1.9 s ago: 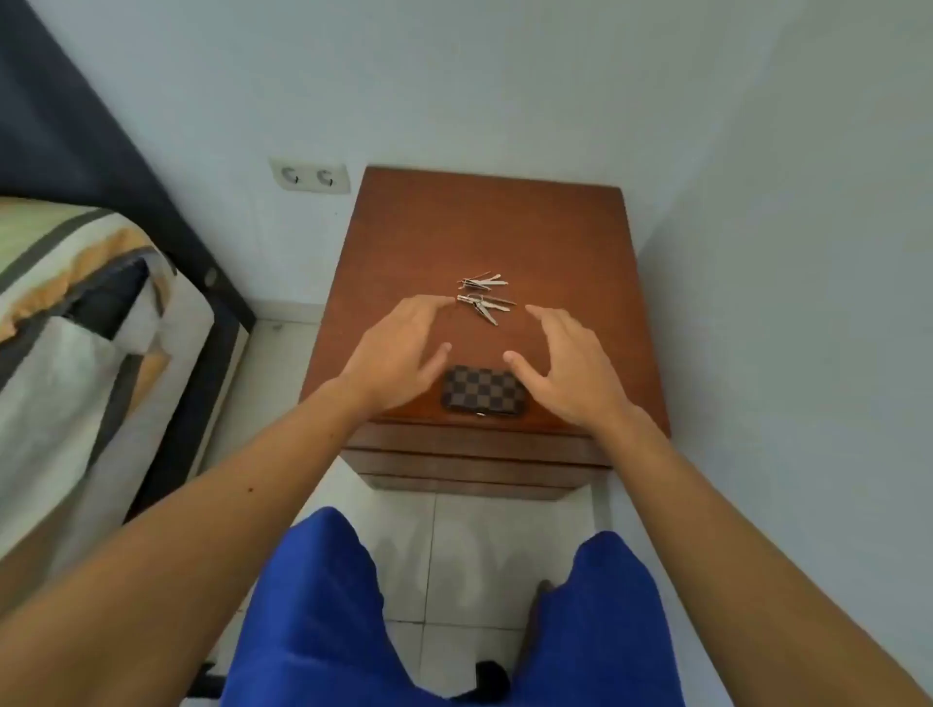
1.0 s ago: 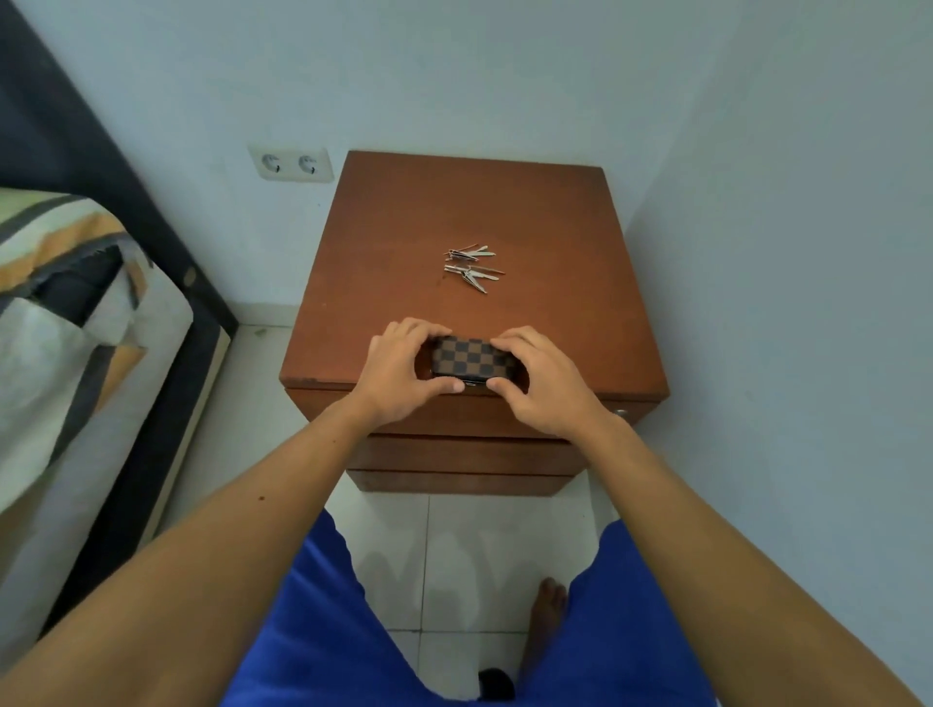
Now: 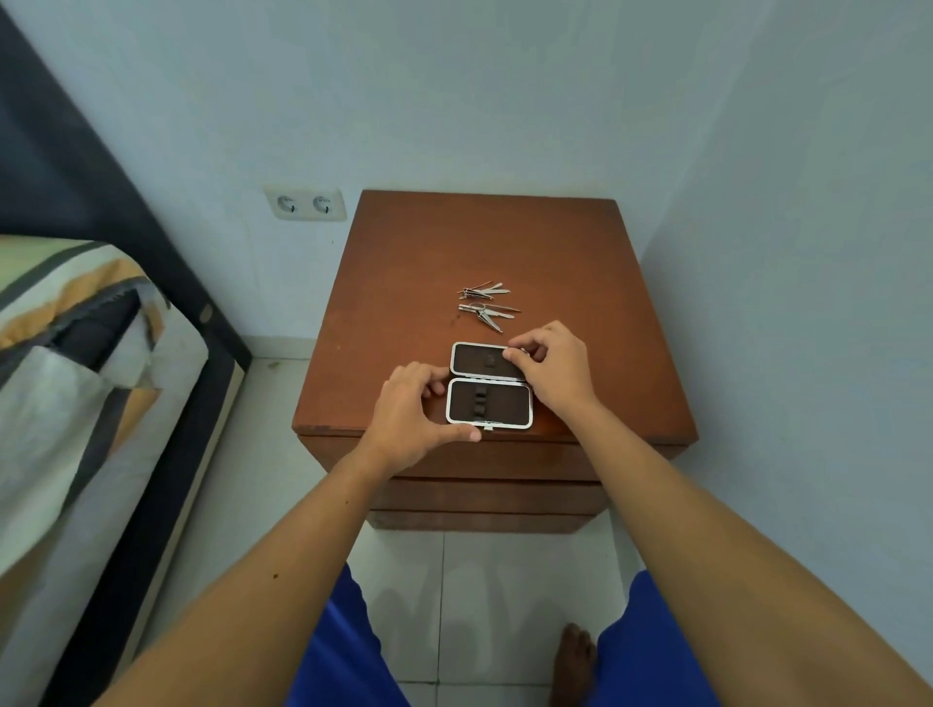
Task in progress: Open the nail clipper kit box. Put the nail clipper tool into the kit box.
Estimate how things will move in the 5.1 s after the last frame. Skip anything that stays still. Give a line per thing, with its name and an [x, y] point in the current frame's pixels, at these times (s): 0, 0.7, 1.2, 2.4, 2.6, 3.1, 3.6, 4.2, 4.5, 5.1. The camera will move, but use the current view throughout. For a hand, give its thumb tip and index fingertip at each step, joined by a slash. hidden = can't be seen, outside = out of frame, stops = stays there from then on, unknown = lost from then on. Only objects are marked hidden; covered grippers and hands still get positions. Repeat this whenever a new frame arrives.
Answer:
small silver nail clipper: [490, 322] [490, 322] [490, 322] [490, 322] [492, 323] [498, 325] [483, 361] [484, 392] stops
left hand: [482, 434]/[454, 376] [464, 361]/[455, 326] [444, 386]/[425, 383] [438, 362]/[435, 352] stops
right hand: [507, 353]/[509, 347] [517, 420]/[529, 394] [529, 388]/[531, 385] [492, 319]/[493, 311] [478, 314]/[484, 309] [493, 318]/[485, 301] [486, 353]/[481, 343] [485, 401]/[482, 373] [484, 416]/[482, 379] [477, 290]/[477, 285]

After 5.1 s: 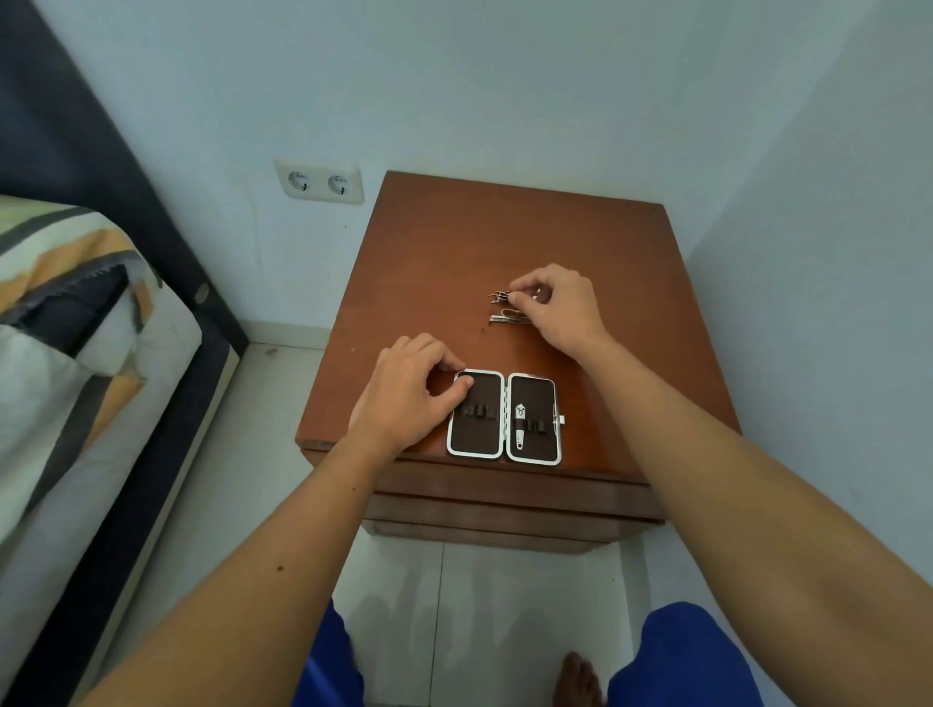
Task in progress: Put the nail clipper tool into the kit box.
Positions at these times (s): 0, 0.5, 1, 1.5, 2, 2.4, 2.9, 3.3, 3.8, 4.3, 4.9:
large silver nail clipper: hidden [508, 288] [535, 380] [540, 416] [543, 429] stops
small silver scissors: [521, 315] [521, 315] [521, 315] [521, 315] [521, 315] [521, 315] [521, 315] [519, 313] [540, 317] [532, 373] [535, 381]
right hand: [512, 296]/[513, 291] [502, 296]/[508, 288] [528, 374]/[531, 362] [533, 412]/[539, 399] [540, 439]/[544, 410] [543, 396]/[548, 375] [525, 309]/[521, 307] [529, 311]/[527, 317] [539, 326]/[544, 297] [528, 379]/[531, 351] [534, 388]/[537, 360]

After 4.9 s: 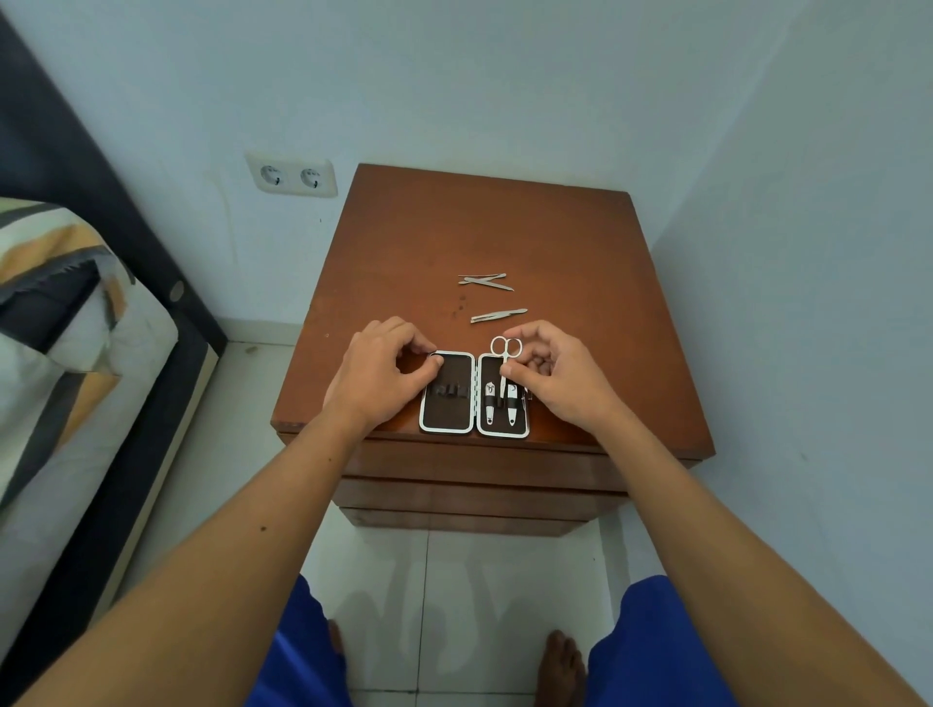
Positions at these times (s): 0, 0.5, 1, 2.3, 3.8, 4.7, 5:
small silver scissors: [504, 360] [507, 360] [504, 361] [503, 369] [496, 388] stops
silver tweezers: [499, 315] [499, 315] [499, 315] [499, 315] [497, 315] [499, 324] [462, 345]
left hand: [437, 358]/[432, 355] [437, 358]/[432, 356] [437, 358]/[432, 357] [439, 358]/[432, 356] [437, 358]/[432, 356] [440, 424]/[434, 346] [440, 435]/[432, 346]
right hand: [504, 368]/[506, 341] [509, 359]/[507, 340] [508, 362]/[505, 342] [506, 364]/[502, 346] [501, 315]/[496, 306] [500, 320]/[488, 292] [459, 337]/[458, 310]

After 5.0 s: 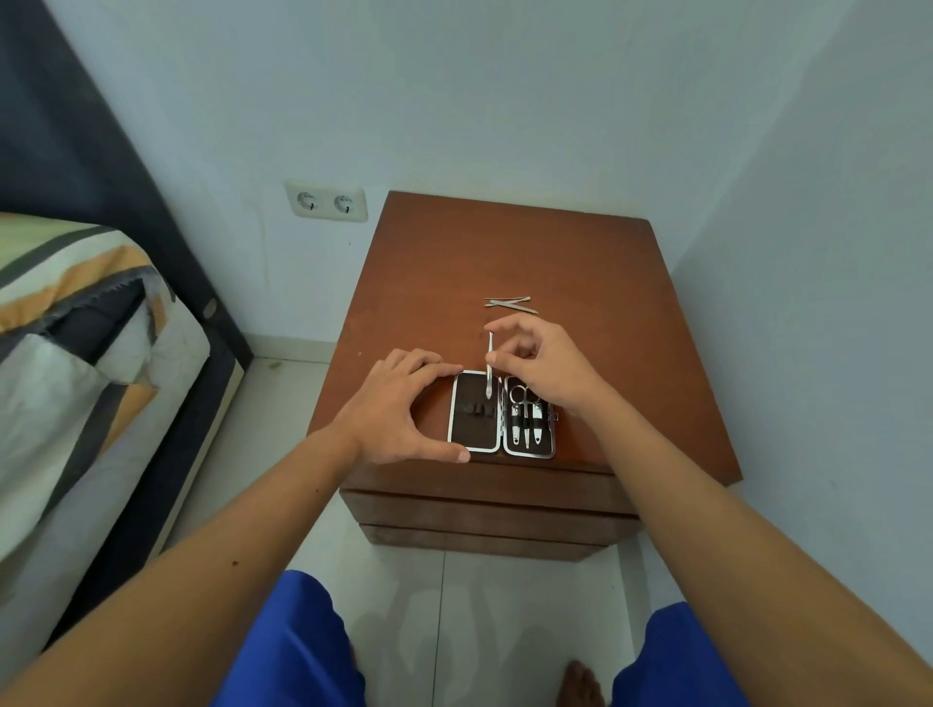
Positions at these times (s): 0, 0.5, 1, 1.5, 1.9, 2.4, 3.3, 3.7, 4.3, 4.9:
silver tweezers: [490, 366] [481, 397] [478, 410] stops
flat silver nail file: [516, 308] [516, 308] [516, 308] [516, 308] [511, 305] [513, 304] [489, 368] [490, 392] [491, 409] [490, 417]
right hand: [487, 357]/[486, 332] [480, 387]/[481, 360] [474, 426]/[478, 373] [490, 363]/[490, 348] [516, 312]/[517, 310] [524, 319]/[523, 300] [488, 377]/[482, 343] [488, 399]/[485, 366] [490, 426]/[489, 388] [488, 303]/[517, 268]

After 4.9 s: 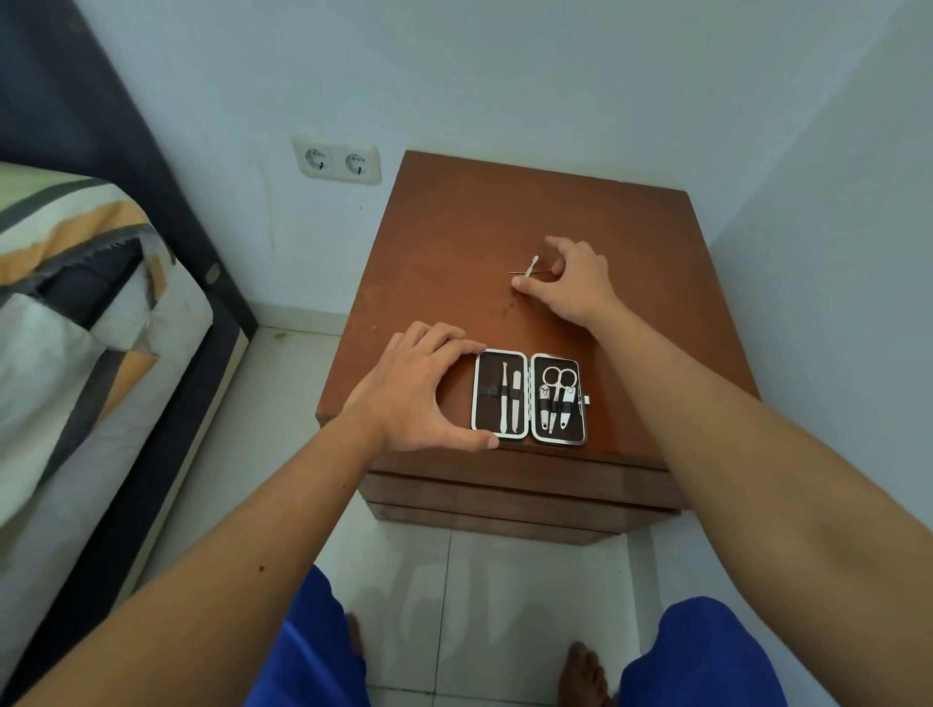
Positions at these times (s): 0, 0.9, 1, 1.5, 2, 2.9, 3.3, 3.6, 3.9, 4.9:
silver cuticle pusher: [529, 270] [495, 350] [491, 354] [485, 385] [473, 395] [483, 398] stops
thin metal ear pick: [536, 273] [536, 273] [536, 273] [536, 273] [536, 273] [523, 280] [517, 331] [504, 359] [497, 364] [496, 382]
right hand: [513, 276]/[545, 240] [489, 339]/[502, 322] [484, 343]/[499, 328] [483, 379]/[487, 355] [476, 396]/[477, 365] [527, 276]/[526, 281] [515, 328]/[511, 314] [499, 348]/[499, 335] [493, 350]/[498, 339] [488, 393]/[492, 342]

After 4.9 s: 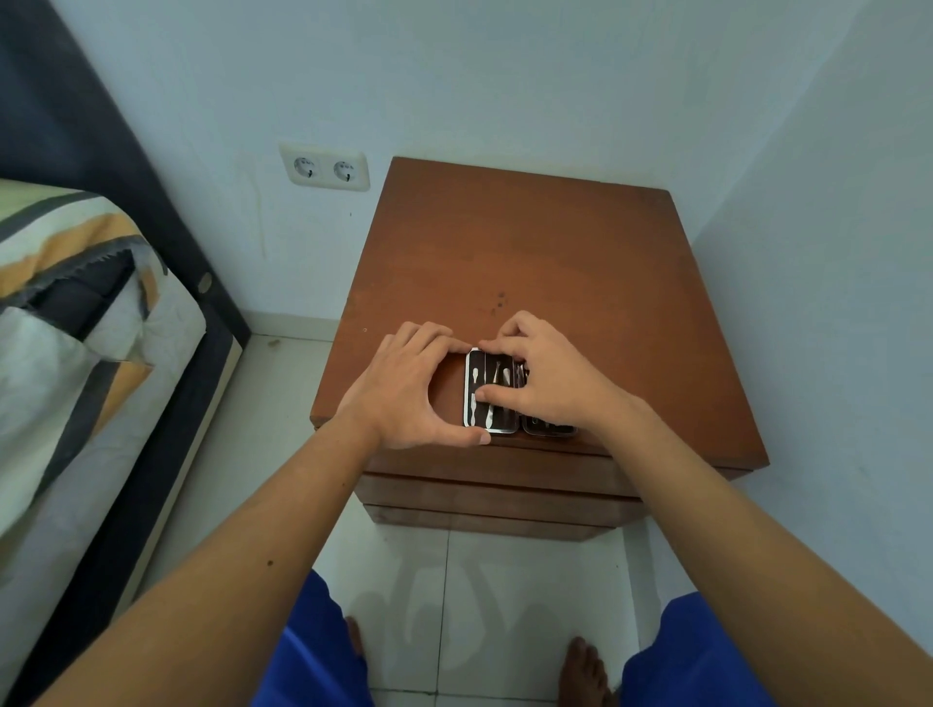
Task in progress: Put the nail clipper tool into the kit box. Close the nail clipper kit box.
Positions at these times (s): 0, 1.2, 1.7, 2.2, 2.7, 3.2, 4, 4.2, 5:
brown checkered manicure case: [516, 392] [521, 391] [518, 394] [516, 395] [514, 394] [511, 408] stops
left hand: [489, 436]/[467, 350] [488, 426]/[469, 342] [467, 371]/[472, 343] [480, 375]/[474, 333] [480, 446]/[471, 340] [482, 436]/[480, 376] [489, 412]/[480, 380] [490, 414]/[479, 383] [430, 473]/[392, 393]
right hand: [478, 391]/[481, 342] [551, 388]/[551, 347] [529, 452]/[564, 421] [537, 427]/[567, 406] [541, 384]/[542, 346] [547, 422]/[546, 412] [538, 427]/[539, 384] [537, 427]/[540, 381] [591, 477]/[644, 406]

